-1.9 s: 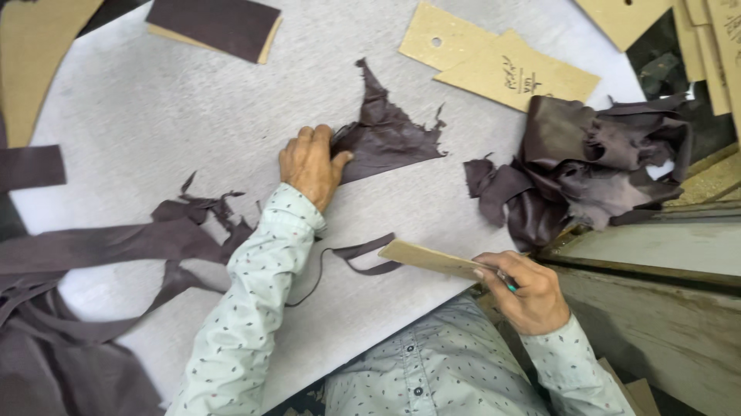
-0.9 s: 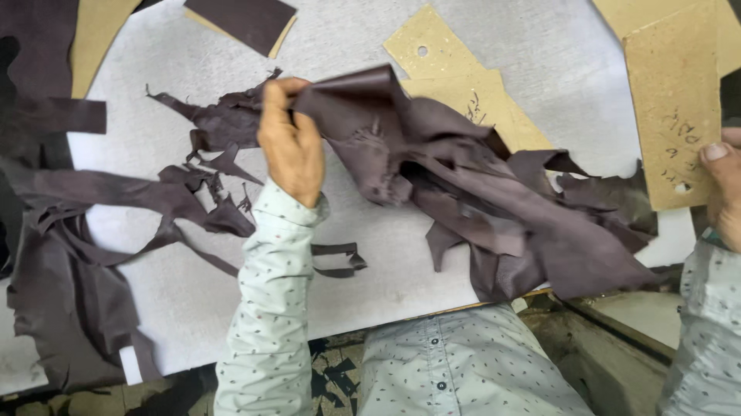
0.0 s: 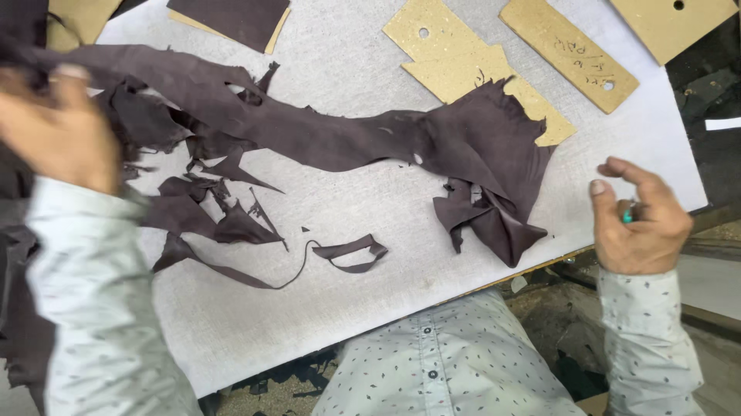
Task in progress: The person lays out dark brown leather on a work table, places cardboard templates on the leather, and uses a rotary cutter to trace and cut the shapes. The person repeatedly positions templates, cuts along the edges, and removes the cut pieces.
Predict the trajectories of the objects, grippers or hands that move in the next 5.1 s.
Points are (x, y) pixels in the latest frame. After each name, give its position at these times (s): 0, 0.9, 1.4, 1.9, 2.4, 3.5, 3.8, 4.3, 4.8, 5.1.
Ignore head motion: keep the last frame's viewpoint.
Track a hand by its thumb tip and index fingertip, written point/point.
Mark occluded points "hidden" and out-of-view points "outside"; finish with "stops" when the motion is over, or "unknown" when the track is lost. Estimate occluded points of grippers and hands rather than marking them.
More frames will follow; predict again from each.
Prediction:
large dark brown leather piece: (388, 139) (439, 226) (384, 196) (396, 193) (402, 68) (414, 198) (422, 201) (441, 204) (465, 186) (456, 179)
stacked labelled cardboard templates: (463, 64) (463, 64) (463, 64) (463, 64) (463, 64) (482, 76) (502, 54) (529, 62) stops
left hand: (144, 96)/(51, 50) (322, 212)/(330, 218) (355, 261)/(332, 213) (338, 253)/(341, 239) (189, 174)/(200, 157) (390, 270)/(400, 252) (389, 343)/(389, 334) (394, 219)/(376, 172) (483, 272)/(479, 188) (534, 268)/(534, 190)
right hand: (594, 180)/(609, 161) (631, 197)/(622, 179) (531, 210)/(563, 176) (597, 159)/(606, 153) (624, 93)/(632, 90) (487, 141)/(514, 107) (522, 108)/(545, 91) (544, 178)/(564, 179) (596, 170)/(622, 163) (553, 190)/(553, 166)

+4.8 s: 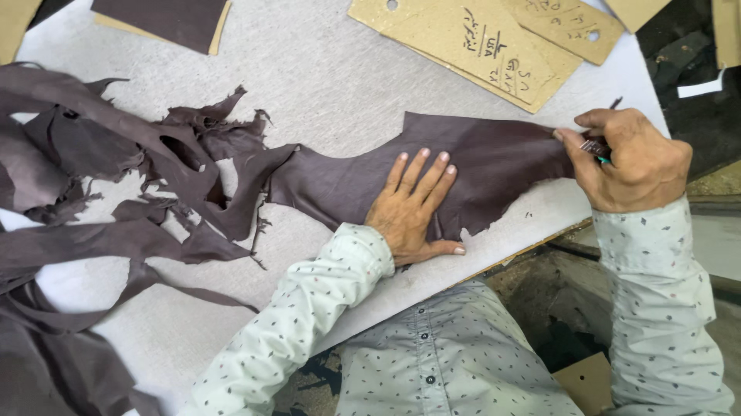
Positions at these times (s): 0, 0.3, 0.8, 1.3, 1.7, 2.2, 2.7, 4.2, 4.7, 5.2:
large dark brown leather piece: (434, 168) (427, 160) (417, 171) (427, 157) (436, 145) stops
left hand: (462, 254)/(451, 167) (514, 245)/(510, 163) (340, 222)/(295, 163) (359, 199)/(327, 141) (400, 235)/(388, 166) (396, 208)/(398, 188) (390, 223)/(373, 191) (443, 192)/(392, 145) (420, 233)/(349, 206) (427, 250)/(372, 208)
right hand: (567, 137)/(594, 127) (525, 163)/(523, 138) (431, 232)/(435, 192) (431, 251)/(427, 229) (430, 262)/(418, 265) (512, 209)/(511, 195) (556, 173)/(556, 167) (731, 131)/outside unknown

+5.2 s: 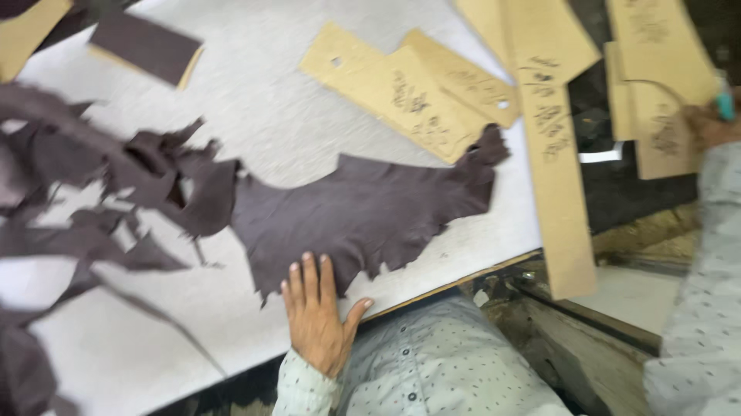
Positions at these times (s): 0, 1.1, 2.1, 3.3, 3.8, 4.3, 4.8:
curved cardboard template: hidden (422, 201) (329, 231) (340, 218) (339, 218) (327, 217) (333, 214)
left hand: (368, 303)/(319, 261) (288, 303)/(280, 286) (233, 268)/(234, 255) (270, 282)/(242, 248) (266, 280)/(239, 248) (294, 280)/(269, 248) (370, 322)/(329, 255)

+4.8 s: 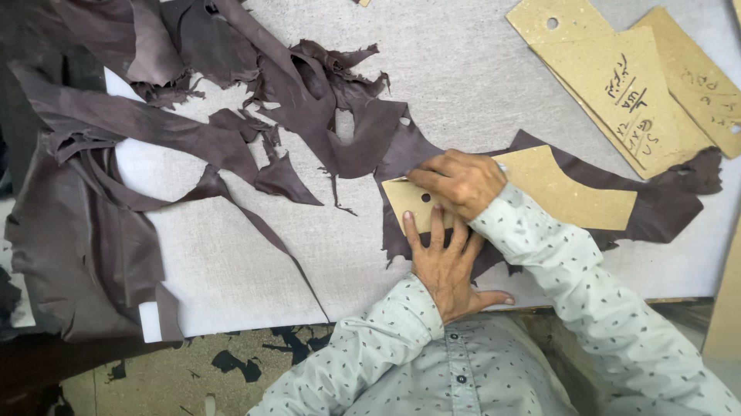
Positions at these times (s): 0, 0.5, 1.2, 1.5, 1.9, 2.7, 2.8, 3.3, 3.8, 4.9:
curved cardboard template: (521, 185) (520, 178) (501, 179) (504, 180) (513, 190) (532, 192) (537, 185) (525, 188) (540, 191) (519, 187)
left hand: (510, 306)/(480, 223) (509, 302)/(482, 220) (498, 302)/(480, 209) (500, 305)/(485, 210) (501, 305)/(488, 212) (529, 260)/(520, 204) (547, 238)/(566, 198) (546, 234)/(594, 203) (479, 195)/(520, 181) (443, 212)/(515, 180)
right hand: (434, 183)/(416, 171) (425, 193)/(404, 173) (565, 157)/(565, 139) (565, 174)/(567, 145) (607, 207)/(599, 180) (671, 231)/(686, 215) (660, 227)/(675, 211) (645, 246)/(656, 224) (615, 284)/(626, 270) (443, 269)/(439, 252)

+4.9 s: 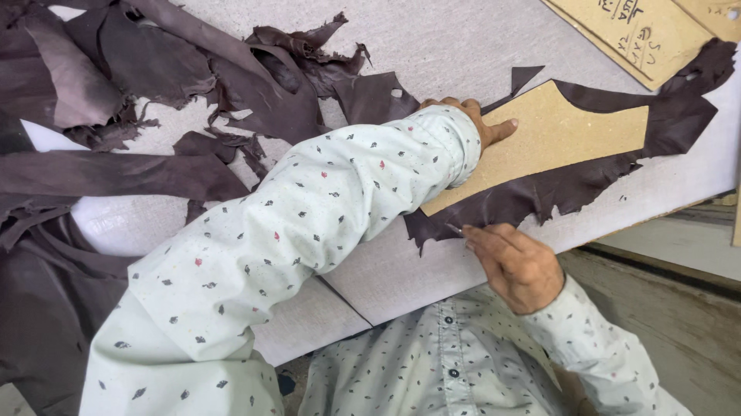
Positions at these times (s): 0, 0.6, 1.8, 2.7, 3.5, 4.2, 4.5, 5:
large dark brown leather piece: (376, 98) (376, 98) (376, 98) (371, 115) (344, 145) (253, 73) (283, 86) (283, 86)
curved cardboard template: (538, 133) (536, 122) (462, 151) (532, 146) (543, 180) stops
curved cut leather panel: hidden hidden (580, 119) (557, 97) (615, 76) (403, 53) outside outside
leather offcut with thin tail: hidden hidden (707, 65) (698, 77) outside outside outside outside
left hand: (456, 182)/(520, 128) (437, 195)/(507, 123) (414, 210)/(400, 173) (516, 146)/(492, 86) (628, 110)/(605, 82) (396, 9)/outside outside outside
right hand: (476, 243)/(468, 226) (470, 214)/(455, 200) (641, 119)/(659, 106) (662, 97)/(687, 85) outside outside (472, 125)/(477, 49) (554, 76)/(554, 33)

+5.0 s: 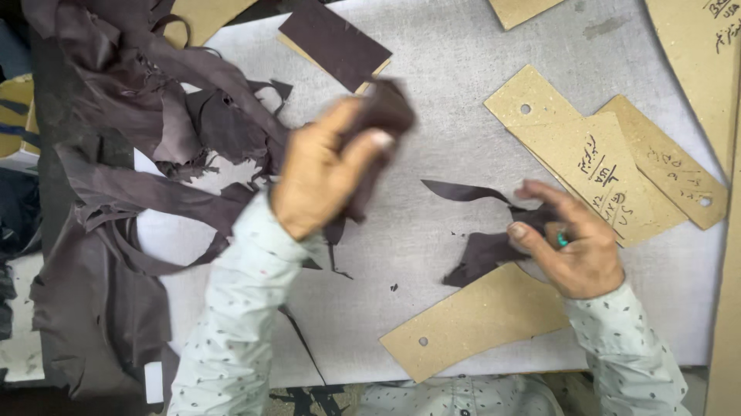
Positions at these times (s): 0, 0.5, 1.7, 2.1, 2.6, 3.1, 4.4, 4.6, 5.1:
curved cardboard template: (486, 314) (486, 314) (486, 314) (485, 318) (422, 194) outside hidden hidden hidden
curved cut leather panel: (376, 133) (550, 189) (450, 208) (431, 215) (420, 158) outside hidden hidden hidden
leather offcut with thin tail: (527, 216) (527, 216) (527, 216) (527, 216) (527, 216) (527, 216) (578, 271) (549, 282) (446, 391)
jagged leather offcut strip: (484, 257) (484, 257) (484, 257) (484, 257) (484, 257) (484, 257) (551, 314) (547, 316) (452, 411)
left hand: (375, 139)/(383, 121) (444, 201)/(446, 179) (429, 244)/(423, 208) (385, 244)/(371, 247) (382, 220)/(391, 195) outside (515, 285)/(499, 254) (515, 305)/(524, 290) (431, 406)/(430, 381)
right hand: (515, 233)/(521, 201) (628, 188)/(627, 193) (575, 264)/(627, 213) (548, 311)/(560, 287) (493, 151)/(504, 117) (532, 178)/(544, 153) (581, 302)/(593, 278) (561, 316)/(562, 293) (464, 413)/(461, 384)

